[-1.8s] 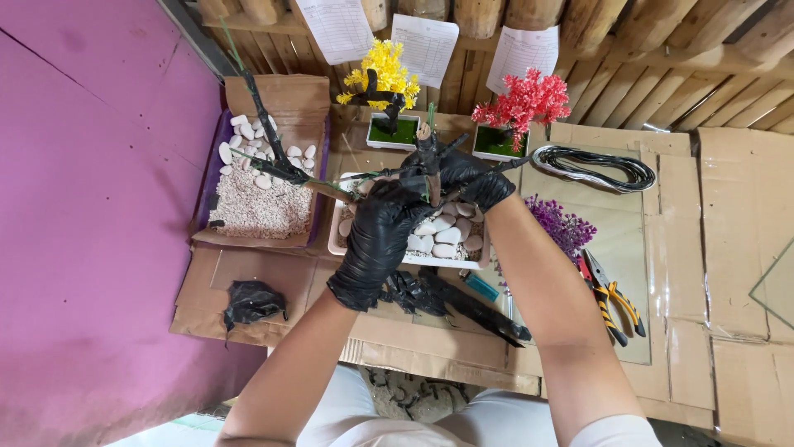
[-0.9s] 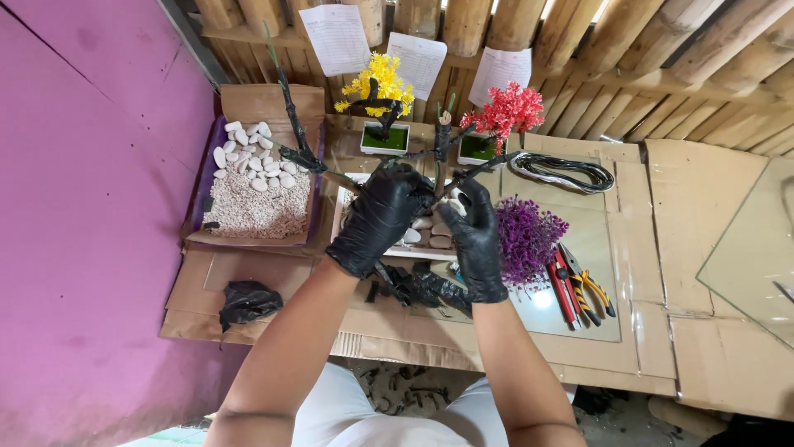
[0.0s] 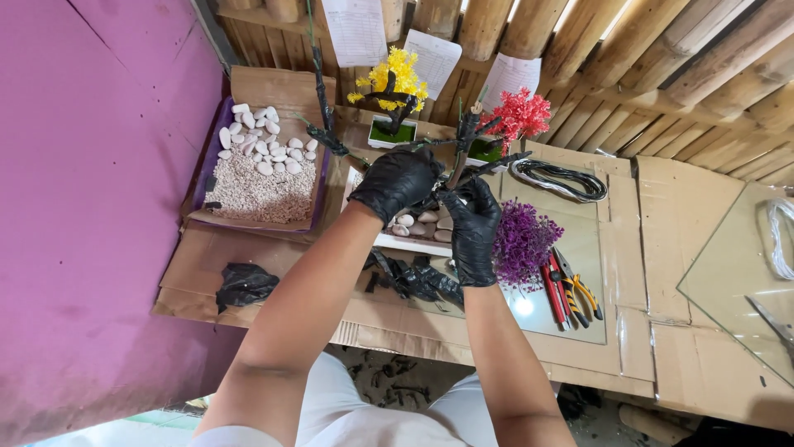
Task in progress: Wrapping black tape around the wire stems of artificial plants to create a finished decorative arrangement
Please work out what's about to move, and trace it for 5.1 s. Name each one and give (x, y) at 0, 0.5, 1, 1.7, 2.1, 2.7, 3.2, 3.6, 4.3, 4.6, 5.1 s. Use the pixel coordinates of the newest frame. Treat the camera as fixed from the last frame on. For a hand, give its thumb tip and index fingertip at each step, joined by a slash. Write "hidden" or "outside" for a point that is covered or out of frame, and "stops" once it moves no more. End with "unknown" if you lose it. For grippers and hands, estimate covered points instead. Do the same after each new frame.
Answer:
thin black tape strip: (433, 196) (432, 195) (430, 198) (430, 199) (427, 202) (439, 192) (442, 195) (443, 209) (433, 198) (443, 197) (457, 201)
left hand: (442, 163)/(432, 158) (432, 175)/(427, 158) (430, 169)/(426, 152) (425, 186)/(417, 174) (414, 206)/(405, 199) (448, 201)/(434, 196) (461, 222)/(450, 216) (465, 236)/(458, 231) (418, 202)/(421, 189) (443, 187)/(443, 182) (449, 186)/(449, 179)
right hand: (433, 190)/(455, 177) (433, 188)/(455, 176) (432, 190)/(457, 178) (431, 190)/(455, 178) (432, 188)/(456, 178) (434, 187)/(458, 175) (482, 199)/(484, 194) (438, 206)/(450, 197) (435, 210)/(435, 205) (441, 211)/(443, 206) (463, 214)/(466, 211)

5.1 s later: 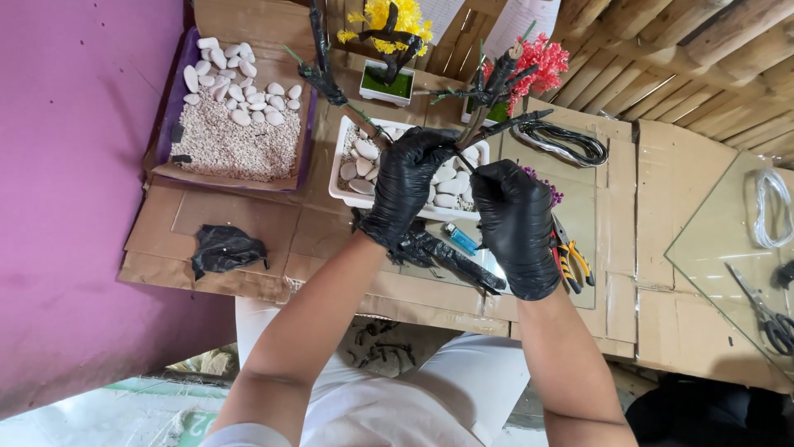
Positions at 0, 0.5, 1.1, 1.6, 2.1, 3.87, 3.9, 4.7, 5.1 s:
thin black tape strip: (465, 161) (478, 159) (474, 155) (466, 159) (473, 156) (449, 108) (449, 108) (445, 103) (455, 116)
left hand: (456, 144)/(456, 136) (456, 145)/(455, 135) (457, 143)/(455, 130) (458, 146)/(456, 132) (459, 148)/(459, 134) (443, 118)/(455, 107) (442, 118)/(453, 108) (446, 111)/(451, 109) (453, 109)/(449, 105)
right hand: (472, 177)/(475, 173) (504, 173)/(501, 170) (477, 166)/(484, 140) (477, 167)/(474, 165) (493, 166)/(493, 163) (446, 95)/(440, 91) (445, 96)/(439, 90) (441, 75)/(426, 67) (504, 112)/(479, 93)

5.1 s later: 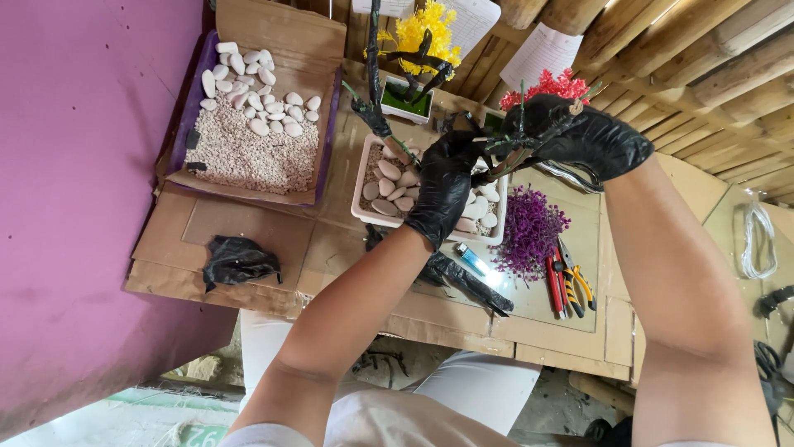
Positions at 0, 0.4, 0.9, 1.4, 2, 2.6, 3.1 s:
left hand: (491, 138)/(486, 133) (492, 135)/(486, 128) (488, 132)/(483, 126) (483, 137)/(481, 126) (482, 134)/(489, 138) (501, 149)/(494, 147) (475, 150)/(487, 139)
right hand: (537, 142)/(512, 121) (535, 159)/(519, 132) (529, 153)/(516, 135) (519, 148)/(510, 138) (502, 147)/(498, 141) (475, 132)/(476, 124) (479, 127)/(474, 121)

